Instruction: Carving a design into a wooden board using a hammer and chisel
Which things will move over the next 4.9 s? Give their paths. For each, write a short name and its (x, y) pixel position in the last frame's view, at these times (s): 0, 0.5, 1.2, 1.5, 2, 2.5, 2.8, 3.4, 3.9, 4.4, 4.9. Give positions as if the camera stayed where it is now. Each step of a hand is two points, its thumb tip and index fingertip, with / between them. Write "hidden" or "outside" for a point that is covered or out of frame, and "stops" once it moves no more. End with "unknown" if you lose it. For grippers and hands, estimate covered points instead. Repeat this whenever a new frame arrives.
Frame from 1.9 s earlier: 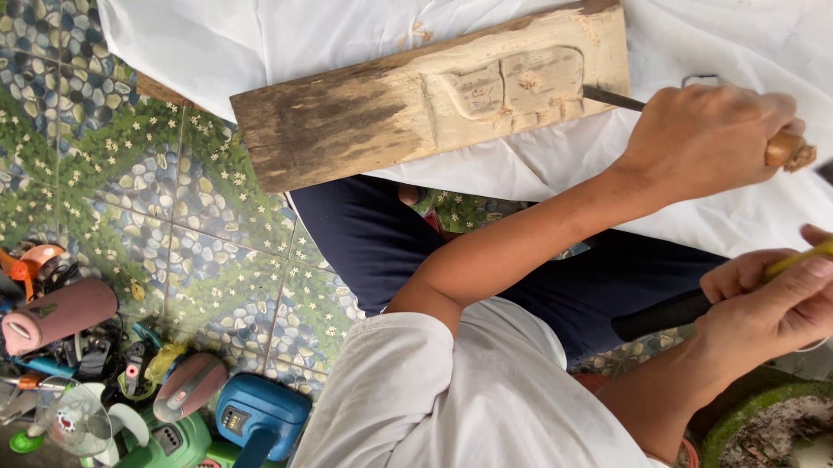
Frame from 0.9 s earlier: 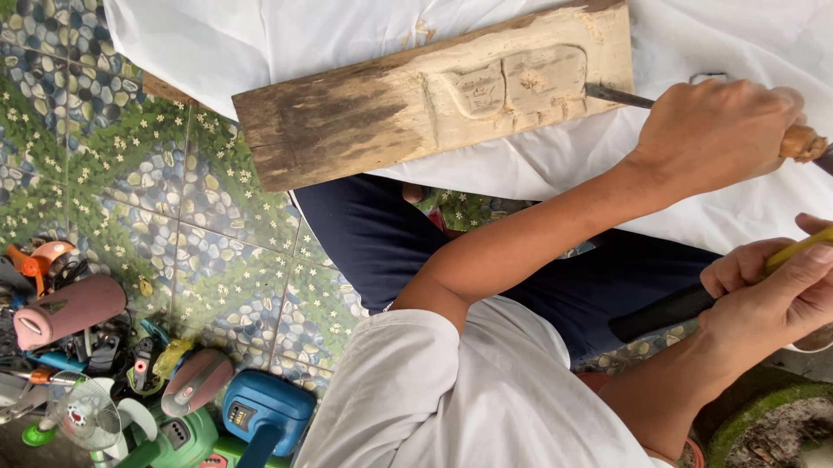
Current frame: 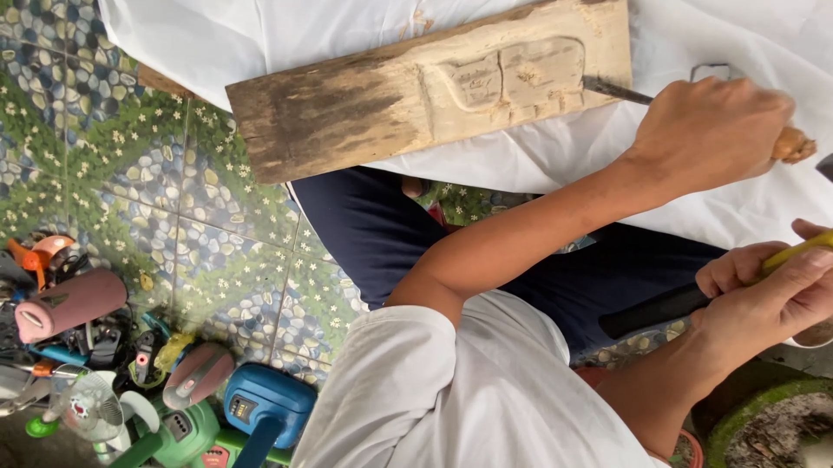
wood-handled chisel: (700, 114) (701, 116) (700, 114) (694, 115) (686, 112) (679, 107) (702, 195) (604, 309) (594, 315) (555, 308) (516, 219)
claw hammer with yellow and black handle: (774, 265) (777, 263) (774, 259) (775, 259) (787, 256) (793, 248) (776, 177) (764, 110) (745, 130) stops
left hand: (743, 128)/(741, 141) (765, 131)/(740, 143) (752, 119)/(747, 134) (744, 125)/(739, 133) (767, 129)/(732, 134) (758, 120)/(719, 136) (760, 222)/(767, 224) (664, 311)/(621, 324) (647, 342)/(606, 344) (566, 307)/(578, 319) (519, 224)/(515, 225)
right hand: (824, 256)/(785, 237) (811, 261)/(775, 241) (800, 256)/(763, 237) (794, 254)/(763, 236) (819, 250)/(780, 231) (807, 249)/(770, 230) (741, 197)/(757, 179) (735, 87)/(776, 42) (622, 287)/(605, 249) (557, 271)/(557, 254) (624, 268)/(630, 241)

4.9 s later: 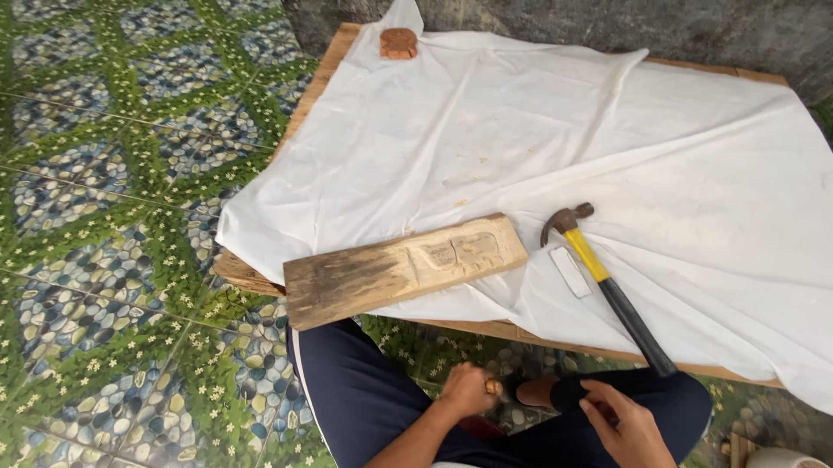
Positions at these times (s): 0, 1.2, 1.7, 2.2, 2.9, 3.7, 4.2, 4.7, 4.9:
wood-handled chisel: (488, 386) (496, 384) (512, 388) (531, 335) (578, 275) (547, 265) (549, 265) (547, 249) (550, 254)
claw hammer with yellow and black handle: (603, 278) (603, 278) (603, 278) (601, 275) (628, 267) (678, 301) (681, 307) (649, 319) (636, 310)
left hand: (492, 390)/(489, 393) (504, 383)/(490, 392) (524, 399)/(515, 392) (555, 321)/(533, 340) (612, 256)/(584, 285) (585, 273)/(590, 280) (587, 266)/(588, 270) (579, 250)/(576, 255) (585, 258)/(577, 257)

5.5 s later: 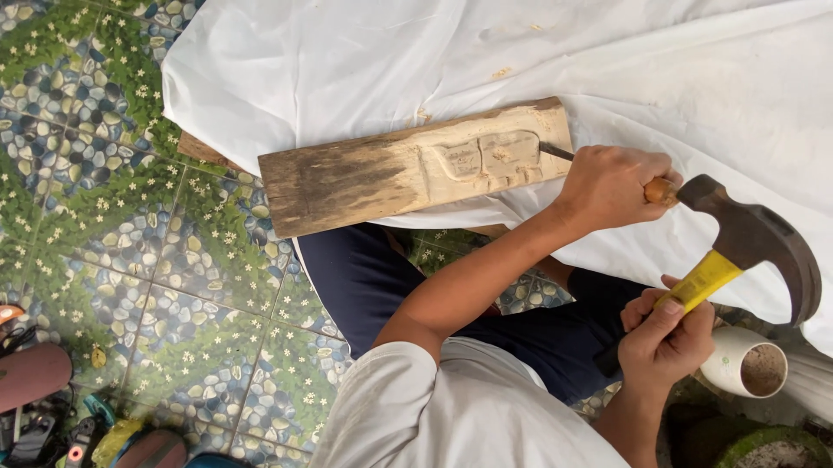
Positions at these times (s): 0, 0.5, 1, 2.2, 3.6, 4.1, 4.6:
wood-handled chisel: (609, 170) (612, 167) (609, 167) (610, 162) (610, 152) stops
left hand: (663, 191)/(663, 182) (666, 176)/(667, 176) (660, 183)/(664, 175) (664, 174)/(666, 171) (664, 166)/(670, 155) (658, 163)/(668, 153) (666, 160)/(669, 155)

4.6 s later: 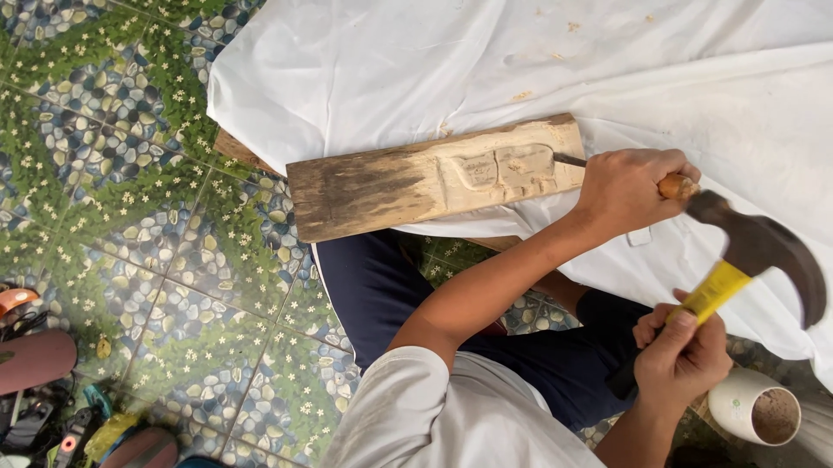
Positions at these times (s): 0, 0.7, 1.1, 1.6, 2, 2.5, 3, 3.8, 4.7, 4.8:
wood-handled chisel: (626, 174) (628, 172) (625, 170) (628, 165) (629, 163) (626, 164) (627, 161) (629, 158) (625, 158) (622, 157)
claw hammer with yellow and black handle: (711, 294) (727, 297) (715, 287) (719, 284) (724, 282) (722, 281) (719, 279) (724, 272) (733, 274) (720, 270)
left hand: (680, 186)/(684, 181) (681, 183)/(682, 180) (675, 173)/(680, 173) (680, 168)/(680, 167) (688, 168)/(685, 163) (683, 168)/(683, 164) (688, 161)/(680, 162) (685, 154)/(684, 158) (681, 162)/(679, 159) (680, 159)/(678, 158)
right hand: (687, 309)/(674, 297) (701, 311)/(686, 299) (695, 302)/(679, 291) (699, 299)/(684, 288) (704, 300)/(687, 294) (703, 298)/(689, 286) (703, 296)/(686, 286) (707, 288)/(690, 280) (712, 292)/(691, 281) (703, 291)/(685, 276)

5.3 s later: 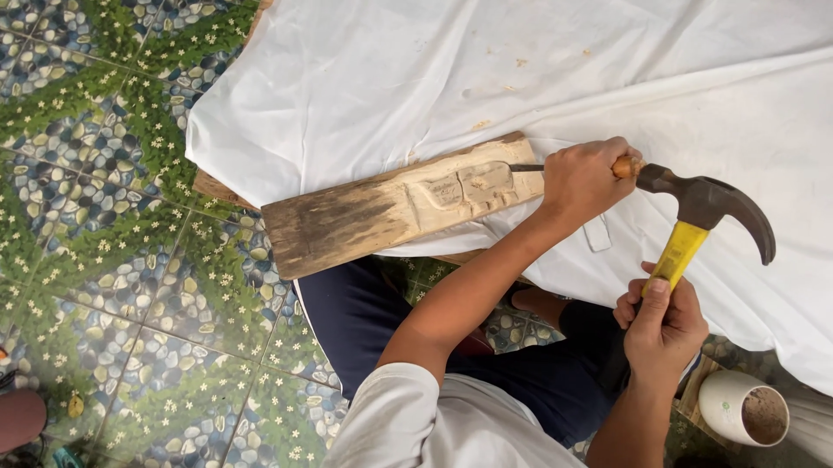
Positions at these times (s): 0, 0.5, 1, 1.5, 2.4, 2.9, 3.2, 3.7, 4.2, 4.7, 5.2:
claw hammer with yellow and black handle: (673, 261) (672, 259) (683, 261) (683, 259) (672, 254) (674, 256) (672, 256) (681, 250) (676, 245) stops
left hand: (627, 163)/(626, 163) (627, 160)/(626, 161) (632, 163)/(626, 166) (630, 156)/(622, 161) (628, 154)/(622, 157) (622, 156)/(619, 154) (620, 158)/(616, 153) (623, 152)/(616, 155) (622, 154)/(617, 151) (628, 156)/(603, 172) (617, 151)/(621, 159)
right hand: (660, 279)/(643, 271) (658, 276)/(642, 270) (668, 279)/(649, 273) (669, 276)/(649, 272) (663, 269)/(645, 265) (663, 273)/(646, 265) (661, 274)/(644, 266) (670, 270)/(650, 260) (665, 262)/(646, 253) (668, 264)/(647, 259) (671, 259)/(653, 252)

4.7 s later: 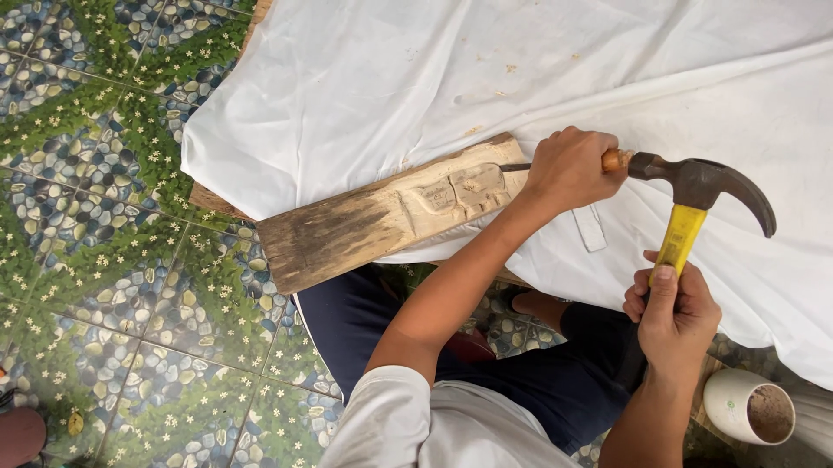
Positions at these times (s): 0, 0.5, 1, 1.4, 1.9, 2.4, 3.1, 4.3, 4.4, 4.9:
wood-handled chisel: (568, 164) (565, 163) (563, 161) (563, 159) (561, 159) (562, 155) (564, 157) (560, 144) stops
claw hammer with yellow and black handle: (675, 247) (674, 244) (668, 241) (675, 241) (672, 239) (670, 233) (672, 234) (677, 225) (666, 222) (668, 219)
left hand: (621, 160)/(596, 176) (609, 155)/(614, 162) (611, 153)/(610, 157) (609, 152)/(610, 156) (608, 151)/(609, 154) (604, 147)/(608, 151) (600, 146)/(608, 152) (604, 117)/(593, 132) (600, 113)/(588, 135) (605, 119)/(593, 130)
right hand: (665, 266)/(644, 262) (668, 261)/(649, 255) (659, 259)/(639, 254) (666, 259)/(648, 252) (664, 256)/(644, 250) (661, 250)/(642, 246) (665, 248)/(644, 245) (669, 237)/(653, 236) (659, 236)/(642, 234) (659, 236)/(642, 231)

